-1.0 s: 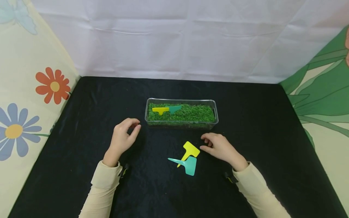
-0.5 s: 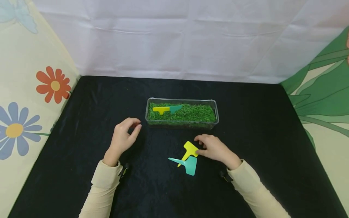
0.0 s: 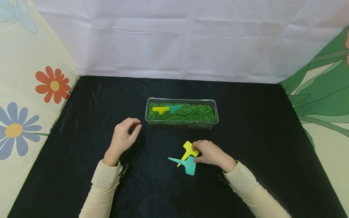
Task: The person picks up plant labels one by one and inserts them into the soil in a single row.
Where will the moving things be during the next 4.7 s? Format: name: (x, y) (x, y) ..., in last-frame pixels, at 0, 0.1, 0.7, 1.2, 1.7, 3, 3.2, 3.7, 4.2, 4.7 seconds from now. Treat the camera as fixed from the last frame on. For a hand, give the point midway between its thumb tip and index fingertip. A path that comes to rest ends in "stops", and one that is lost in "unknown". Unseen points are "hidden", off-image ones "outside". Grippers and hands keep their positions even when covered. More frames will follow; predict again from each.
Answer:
teal T-shaped plant label: (188, 164) (188, 164) (188, 164) (188, 166) (187, 166) (187, 168) (187, 168) (185, 164) (184, 159) (184, 157)
right hand: (201, 158) (201, 159) (202, 159) (199, 159) (199, 163) (199, 170) (200, 170) (197, 167) (196, 161) unknown

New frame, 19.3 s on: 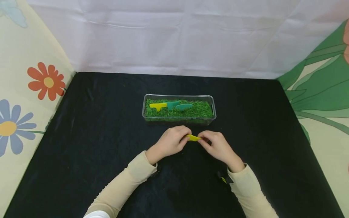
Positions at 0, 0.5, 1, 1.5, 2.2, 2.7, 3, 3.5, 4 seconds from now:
yellow T-shaped plant label: (193, 138) (194, 135) (193, 136) (202, 120) (201, 107) (197, 105) (196, 106) stops
left hand: (198, 137) (199, 135) (196, 133) (181, 127) (172, 125) (169, 123) stops
right hand: (204, 141) (200, 137) (200, 137) (212, 122) (210, 106) (205, 105) (205, 106) stops

